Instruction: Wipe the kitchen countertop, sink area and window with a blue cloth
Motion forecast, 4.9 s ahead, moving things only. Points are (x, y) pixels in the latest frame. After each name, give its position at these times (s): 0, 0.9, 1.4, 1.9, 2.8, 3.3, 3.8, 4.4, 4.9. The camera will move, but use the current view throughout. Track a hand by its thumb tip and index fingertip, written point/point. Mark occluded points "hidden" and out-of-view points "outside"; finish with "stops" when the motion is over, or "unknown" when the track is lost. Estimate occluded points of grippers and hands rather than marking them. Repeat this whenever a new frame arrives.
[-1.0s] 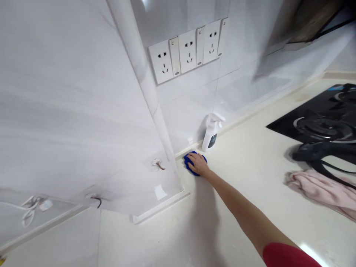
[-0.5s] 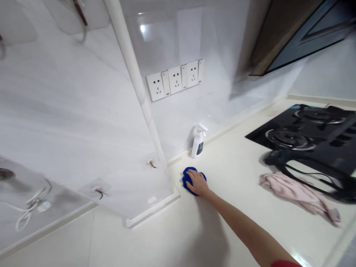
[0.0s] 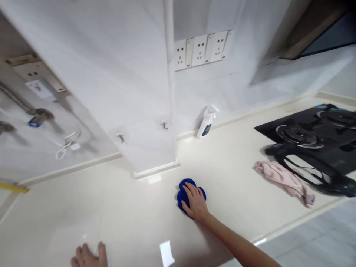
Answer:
blue cloth: (190, 197) outside (202, 240) (152, 263) (104, 216) (123, 170) (128, 171) (125, 220) outside
left hand: (99, 243)/(85, 243) (94, 254)/(81, 251) outside unknown
right hand: (183, 201)/(182, 185) outside (193, 238)/(199, 221) outside/(147, 246) (100, 226)/(96, 211) (119, 172)/(120, 163) (125, 175)/(127, 165) (120, 228)/(121, 212) outside

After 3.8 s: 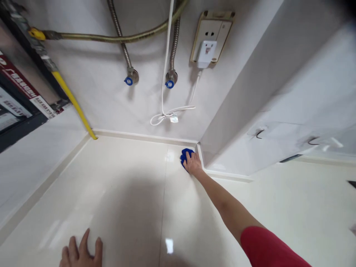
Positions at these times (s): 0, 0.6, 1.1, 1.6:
blue cloth: (189, 158) (188, 204) outside outside
left hand: (97, 241)/(85, 232) (95, 245)/(84, 235) (84, 266)/(74, 255) outside
right hand: (185, 160)/(187, 152) (183, 210)/(184, 194) outside outside

